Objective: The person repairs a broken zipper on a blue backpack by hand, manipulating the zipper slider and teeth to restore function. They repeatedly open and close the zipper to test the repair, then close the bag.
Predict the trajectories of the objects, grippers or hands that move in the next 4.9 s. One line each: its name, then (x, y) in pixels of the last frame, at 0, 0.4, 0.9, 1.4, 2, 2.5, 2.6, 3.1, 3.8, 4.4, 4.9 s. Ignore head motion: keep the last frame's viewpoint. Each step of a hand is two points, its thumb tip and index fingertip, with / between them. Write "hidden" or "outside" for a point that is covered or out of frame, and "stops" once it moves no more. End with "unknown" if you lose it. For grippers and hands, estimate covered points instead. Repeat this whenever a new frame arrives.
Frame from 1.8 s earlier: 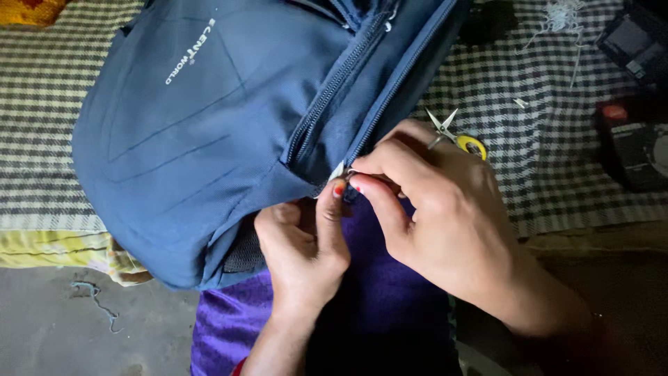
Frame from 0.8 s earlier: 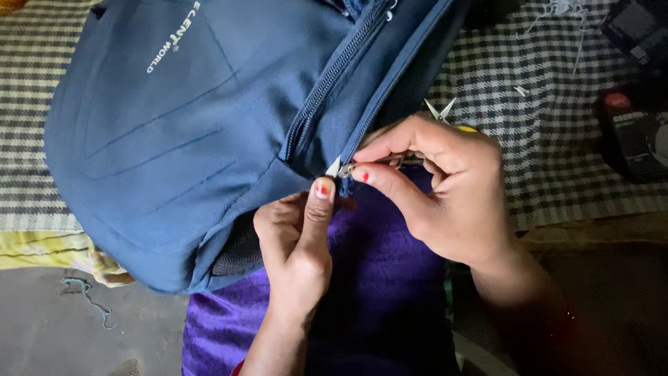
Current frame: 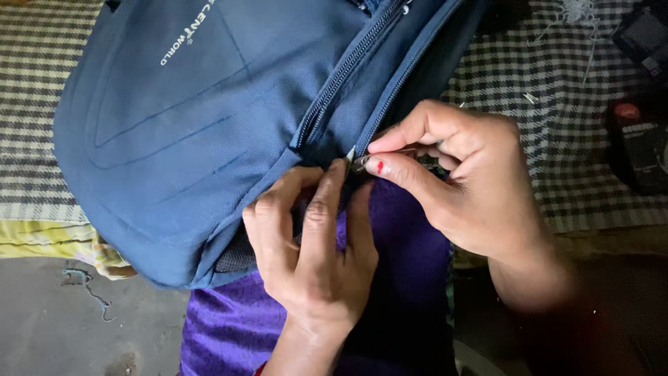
blue backpack: (250, 100) (249, 99) (249, 98) (248, 106) (248, 105) (250, 110) (249, 111) (233, 104) (249, 105) (257, 104) (248, 101)
metal zipper slider with pull tab: (362, 162) (353, 164) (346, 149) (335, 162) (342, 163) (334, 166) (333, 166) (336, 160) (356, 166) (371, 161) (366, 154)
left hand: (358, 183)/(336, 166) (341, 177)/(328, 162) (320, 165)/(319, 158) (323, 179)/(322, 169) (322, 175)/(326, 167) (327, 190)/(323, 180) (326, 192)/(323, 180) (311, 176)/(313, 157) (347, 181)/(332, 172) (359, 194)/(352, 189) (350, 180)/(329, 159)
right hand: (374, 163)/(376, 152) (361, 169)/(363, 154) (357, 148)/(358, 139) (357, 161)/(356, 158) (356, 163)/(356, 158) (349, 163)/(354, 161) (347, 163)/(352, 161) (347, 162)/(342, 157) (370, 173)/(370, 142) (377, 171)/(376, 170) (377, 155)/(369, 160)

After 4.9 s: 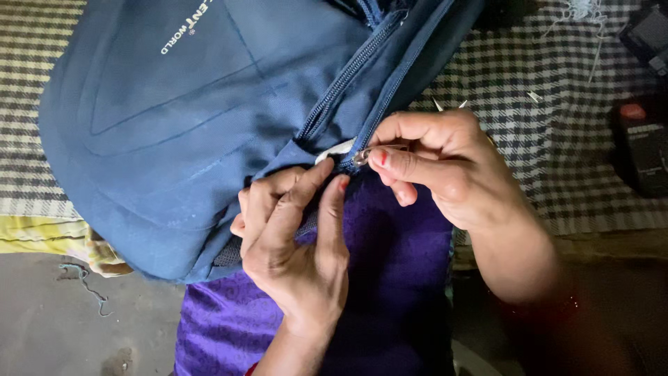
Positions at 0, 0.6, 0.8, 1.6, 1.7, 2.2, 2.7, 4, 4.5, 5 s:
blue backpack: (242, 98) (244, 101) (240, 101) (245, 105) stops
metal zipper slider with pull tab: (366, 155) (361, 160) (363, 160) (457, 59) (447, 68) (413, 122) (386, 144) stops
left hand: (349, 183)/(328, 161) (342, 172)/(341, 154) (339, 181)/(337, 172) (335, 190)/(334, 178) stops
right hand: (378, 157)/(369, 161) (375, 163)/(373, 161) (377, 159)/(382, 159) (473, 66)/(466, 71) (465, 75)/(457, 80) (421, 136)/(416, 129) (400, 144)/(398, 142) (379, 157)/(384, 141) (375, 157)/(383, 145) (376, 155)/(381, 148)

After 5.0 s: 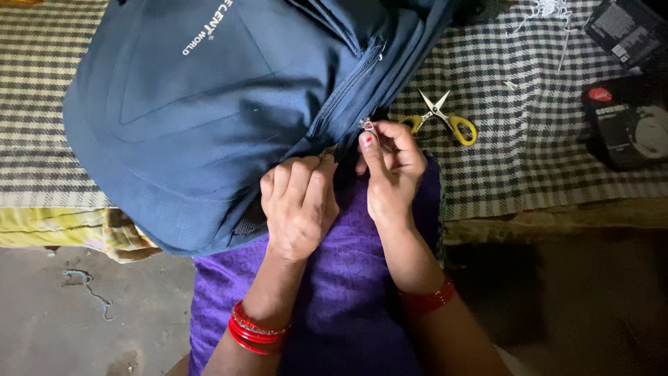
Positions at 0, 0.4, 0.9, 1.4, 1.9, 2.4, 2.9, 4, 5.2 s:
metal zipper slider with pull tab: (368, 126) (369, 126) (368, 125) (384, 128) (383, 128) (382, 127) (381, 125) (378, 126) (376, 128)
left hand: (327, 166)/(329, 155) (326, 170)/(330, 155) (325, 168)/(329, 156) (322, 168)/(326, 154) (323, 162)/(317, 144) (320, 167)/(320, 143) (329, 168)/(329, 147) (329, 170)/(330, 149) (348, 173)/(328, 150)
right hand: (365, 136)/(369, 130) (367, 135)/(368, 134) (367, 135)/(368, 134) (391, 134)/(381, 135) (394, 133)/(382, 136) (391, 137)/(380, 137) (380, 137)/(378, 136) (376, 139)/(371, 141) (379, 137)/(369, 141)

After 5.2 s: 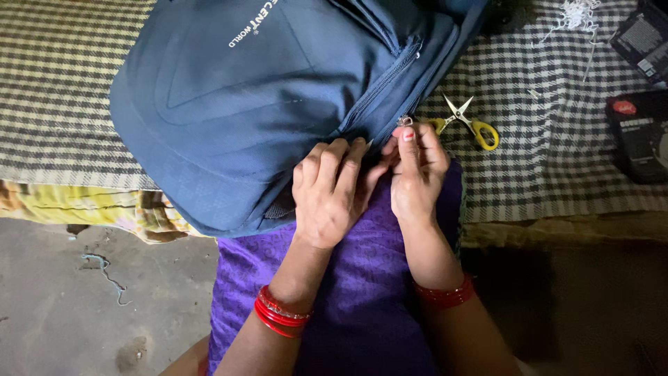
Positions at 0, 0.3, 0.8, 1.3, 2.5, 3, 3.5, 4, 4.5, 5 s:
metal zipper slider with pull tab: (405, 122) (402, 123) (402, 122) (405, 121) (382, 148) (366, 133) (420, 93) (385, 142) (417, 123) (418, 121)
left hand: (378, 163)/(362, 138) (368, 157)/(359, 140) (366, 157)/(359, 140) (365, 157)/(360, 141) (368, 162)/(359, 140) (358, 160)/(354, 147) (359, 150)/(354, 143) stops
right hand: (407, 131)/(397, 135) (406, 131)/(395, 136) (403, 132)/(396, 135) (410, 131)/(397, 136) (386, 154)/(387, 149) (378, 127)/(379, 125) (423, 101)/(424, 94) (388, 142)/(392, 139) (421, 130)/(419, 122) (425, 127)/(419, 122)

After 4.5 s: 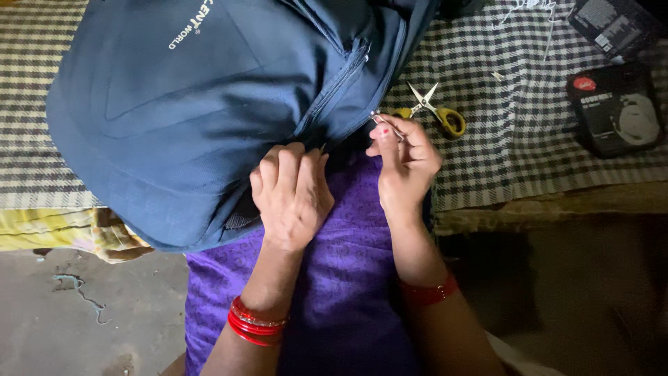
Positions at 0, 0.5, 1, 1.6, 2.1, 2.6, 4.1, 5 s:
metal zipper slider with pull tab: (380, 119) (378, 118) (368, 98) (342, 144) (331, 96) (369, 92) (405, 15) (413, 22)
left hand: (322, 155)/(316, 147) (324, 155)/(317, 148) (322, 155)/(316, 147) (324, 156)/(316, 149) (321, 154)/(315, 150) (321, 155)/(315, 146) (328, 142)/(325, 138) (333, 147)/(326, 137)
right hand: (384, 126)/(382, 118) (386, 123)/(380, 118) (379, 93)/(375, 97) (349, 146)/(346, 143) (333, 94)/(341, 94) (370, 93)/(375, 88) (403, 17)/(410, 21) (420, 25)/(425, 26)

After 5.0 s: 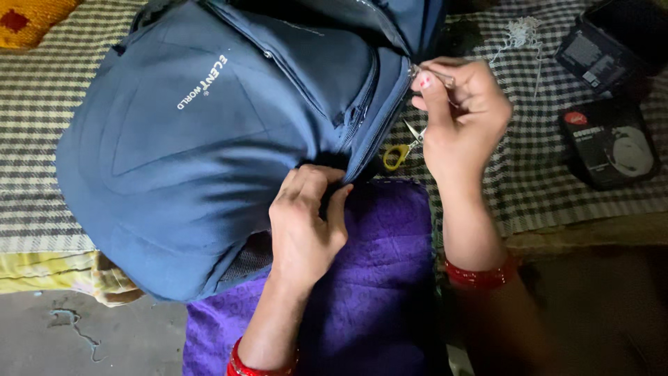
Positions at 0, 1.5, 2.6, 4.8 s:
blue backpack: (242, 141) (244, 142) (266, 126) (255, 135)
metal zipper slider with pull tab: (420, 71) (418, 78) (451, 67) (318, 174)
left hand: (344, 187)/(338, 178) (348, 190)/(342, 182) (470, 36)/(418, 31) (110, 64)/(98, 63)
right hand: (426, 74)/(431, 75) (424, 82)/(431, 88) (462, 72)/(471, 78) (329, 185)/(338, 193)

